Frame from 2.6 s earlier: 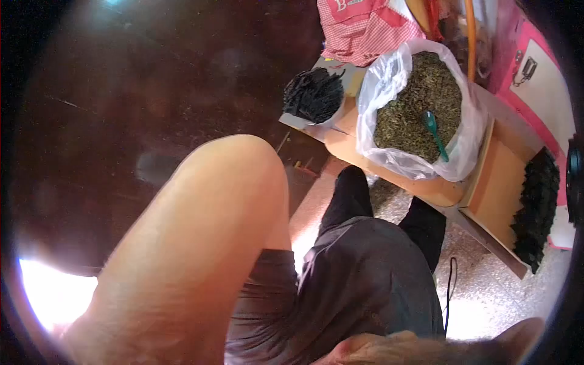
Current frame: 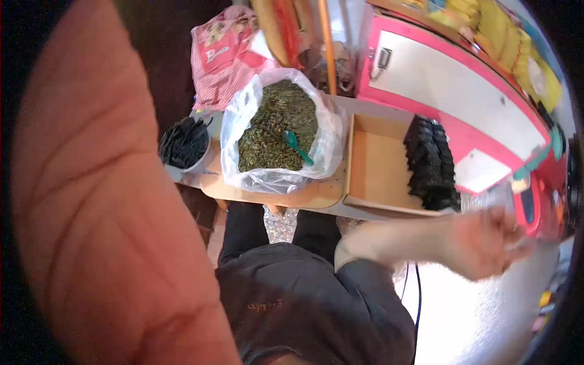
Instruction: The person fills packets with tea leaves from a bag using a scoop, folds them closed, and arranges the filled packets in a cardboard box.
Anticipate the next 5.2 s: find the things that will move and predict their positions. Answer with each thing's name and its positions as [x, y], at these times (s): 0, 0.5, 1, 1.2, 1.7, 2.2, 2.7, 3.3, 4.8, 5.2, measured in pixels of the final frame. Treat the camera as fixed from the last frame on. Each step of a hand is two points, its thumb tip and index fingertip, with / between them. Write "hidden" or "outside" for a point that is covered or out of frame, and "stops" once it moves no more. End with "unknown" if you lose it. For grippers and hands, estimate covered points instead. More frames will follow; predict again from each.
black foil tea packet: hidden hidden hidden hidden hidden [168, 164] [151, 155] [224, 143] [294, 163] [292, 162]

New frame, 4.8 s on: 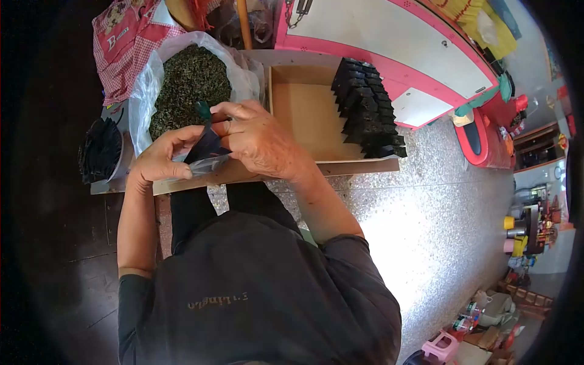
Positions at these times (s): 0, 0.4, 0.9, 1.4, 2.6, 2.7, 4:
black foil tea packet: [204, 148] [203, 144] [182, 143] [156, 135] [158, 136] [158, 136] [177, 125]
left hand: [193, 179]/[213, 134] [204, 172]/[210, 129] [199, 175]/[199, 131] [169, 164]/[160, 128] [168, 155]/[153, 130] [169, 154]/[153, 130] [178, 149]/[164, 128]
right hand: [231, 154]/[225, 147] [225, 146]/[218, 140] [201, 164]/[191, 147] [219, 126]/[215, 110] [191, 104]/[194, 105] [200, 102]/[201, 105] [223, 86]/[219, 90]

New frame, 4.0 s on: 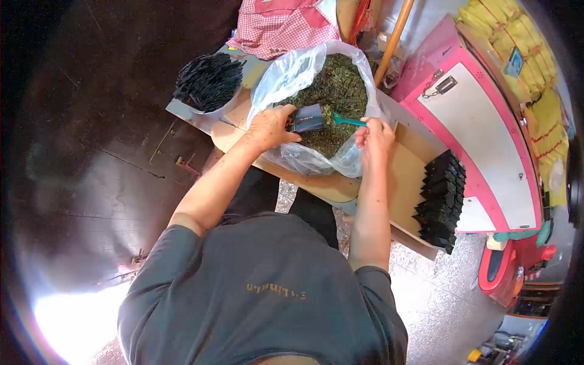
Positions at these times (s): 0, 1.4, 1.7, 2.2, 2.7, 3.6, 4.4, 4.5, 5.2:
green plastic scoop: [345, 120] [336, 130] [344, 124] [360, 114] [339, 114] [349, 123] [356, 113] [358, 111] [330, 112]
left hand: [296, 138]/[293, 112] [307, 128]/[301, 98] stops
right hand: [369, 119]/[363, 118] [348, 124]/[343, 127] [368, 123]/[362, 121] [387, 116]/[380, 114] [350, 109]/[343, 110] [362, 120]/[359, 120] [384, 120]/[377, 117] [386, 118]/[379, 115] [344, 115]/[339, 112]

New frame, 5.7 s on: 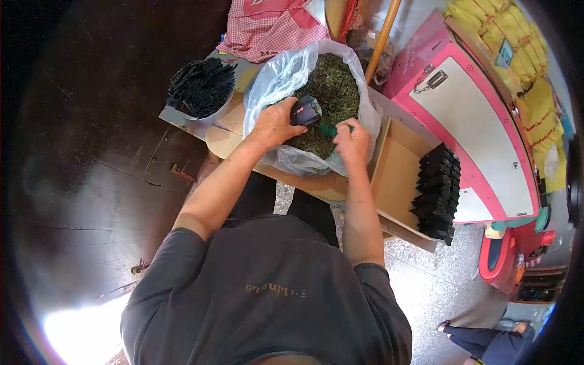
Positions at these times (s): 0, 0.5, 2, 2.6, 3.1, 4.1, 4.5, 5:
green plastic scoop: [332, 130] [349, 115] [329, 131] hidden hidden [327, 134] stops
black foil tea packet: [305, 112] [304, 112] [309, 106] [326, 121] [381, 149] [437, 222] stops
left hand: [303, 130]/[296, 101] [304, 130]/[295, 100] [317, 126]/[305, 95] [320, 133]/[326, 104] [363, 161]/[381, 128] [340, 166]/[359, 144] stops
right hand: [344, 123]/[341, 126] [374, 118]/[368, 117] [332, 145]/[336, 134] [335, 131]/[338, 123] [396, 164]/[398, 156] [438, 223]/[437, 223] [438, 220]/[438, 222] [435, 226]/[443, 216]

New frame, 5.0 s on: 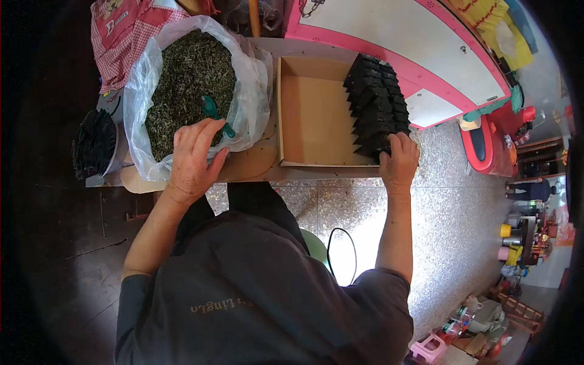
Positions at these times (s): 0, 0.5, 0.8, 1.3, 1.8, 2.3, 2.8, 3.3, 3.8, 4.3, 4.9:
right hand: [387, 152]/[390, 137] [386, 148]/[379, 127] [385, 141]/[377, 125] [382, 154]/[379, 122] [384, 155]/[391, 123] [389, 144]/[392, 138] [389, 141]/[390, 138] [389, 142]/[390, 137] [392, 140]/[392, 139] [389, 148]/[394, 137] [389, 146]/[392, 142]

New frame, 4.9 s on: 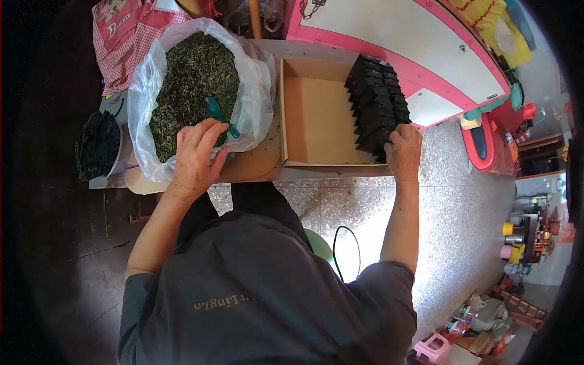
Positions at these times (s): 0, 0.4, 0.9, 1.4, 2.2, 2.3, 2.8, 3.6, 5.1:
black foil tea packet: hidden hidden hidden hidden hidden hidden [89, 175] [49, 185] [181, 138]
right hand: [390, 145]/[394, 141] [389, 148]/[395, 135] [382, 152]/[396, 134] [358, 124]/[362, 100] [212, 180]/[201, 175] [216, 179]/[206, 174] [221, 183]/[213, 177] [219, 183]/[213, 179] [200, 133]/[192, 120]

